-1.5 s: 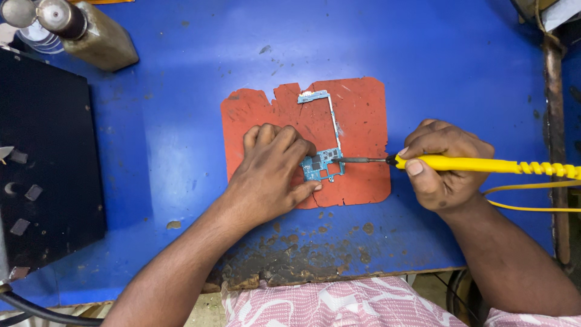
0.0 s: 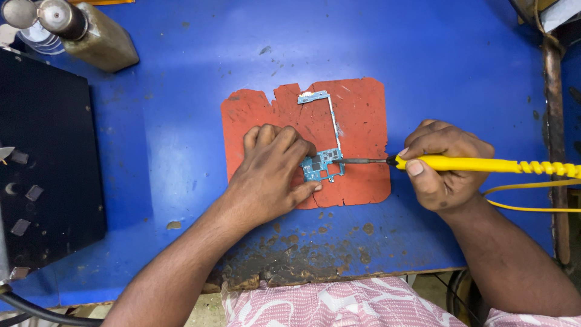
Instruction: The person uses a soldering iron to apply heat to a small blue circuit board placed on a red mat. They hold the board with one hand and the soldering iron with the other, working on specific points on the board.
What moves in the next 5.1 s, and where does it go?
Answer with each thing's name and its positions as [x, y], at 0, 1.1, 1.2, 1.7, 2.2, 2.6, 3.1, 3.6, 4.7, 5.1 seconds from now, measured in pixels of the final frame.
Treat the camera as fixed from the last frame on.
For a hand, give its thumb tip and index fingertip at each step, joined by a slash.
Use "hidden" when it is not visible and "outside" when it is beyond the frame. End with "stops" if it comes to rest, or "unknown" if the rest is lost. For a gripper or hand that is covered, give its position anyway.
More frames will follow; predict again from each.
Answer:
yellow soldering iron: [457, 163] [454, 164] [456, 164] [455, 164] [456, 164] [457, 165] [481, 140] [492, 69] [456, 127] [459, 124]
left hand: [317, 191]/[312, 155] [316, 191]/[312, 155] [317, 191]/[312, 154] [317, 190]/[313, 154] [319, 191]/[312, 154] [318, 192]/[312, 155] [319, 182]/[311, 147] [323, 173]/[313, 138] [316, 183]/[311, 149] [316, 181]/[310, 147]
right hand: [410, 155]/[410, 152] [408, 154]/[408, 152] [408, 154]/[408, 152] [407, 153]/[408, 152] [411, 155]/[410, 152] [411, 156]/[411, 153] [441, 133]/[431, 124] [457, 63]/[444, 70] [430, 122]/[432, 120] [430, 119]/[433, 116]

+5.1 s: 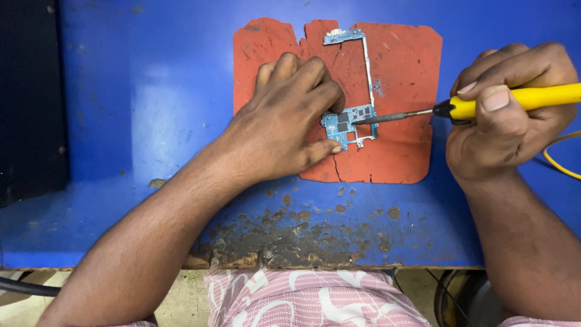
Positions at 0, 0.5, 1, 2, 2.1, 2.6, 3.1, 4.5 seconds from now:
yellow soldering iron: [528, 98] [524, 101] [523, 105] [519, 105] [517, 105] [514, 104] stops
right hand: [495, 88]/[490, 89] [489, 90]/[485, 91] [487, 93]/[484, 90] [480, 95]/[477, 95] [478, 95]/[473, 96] [475, 95]/[472, 94] stops

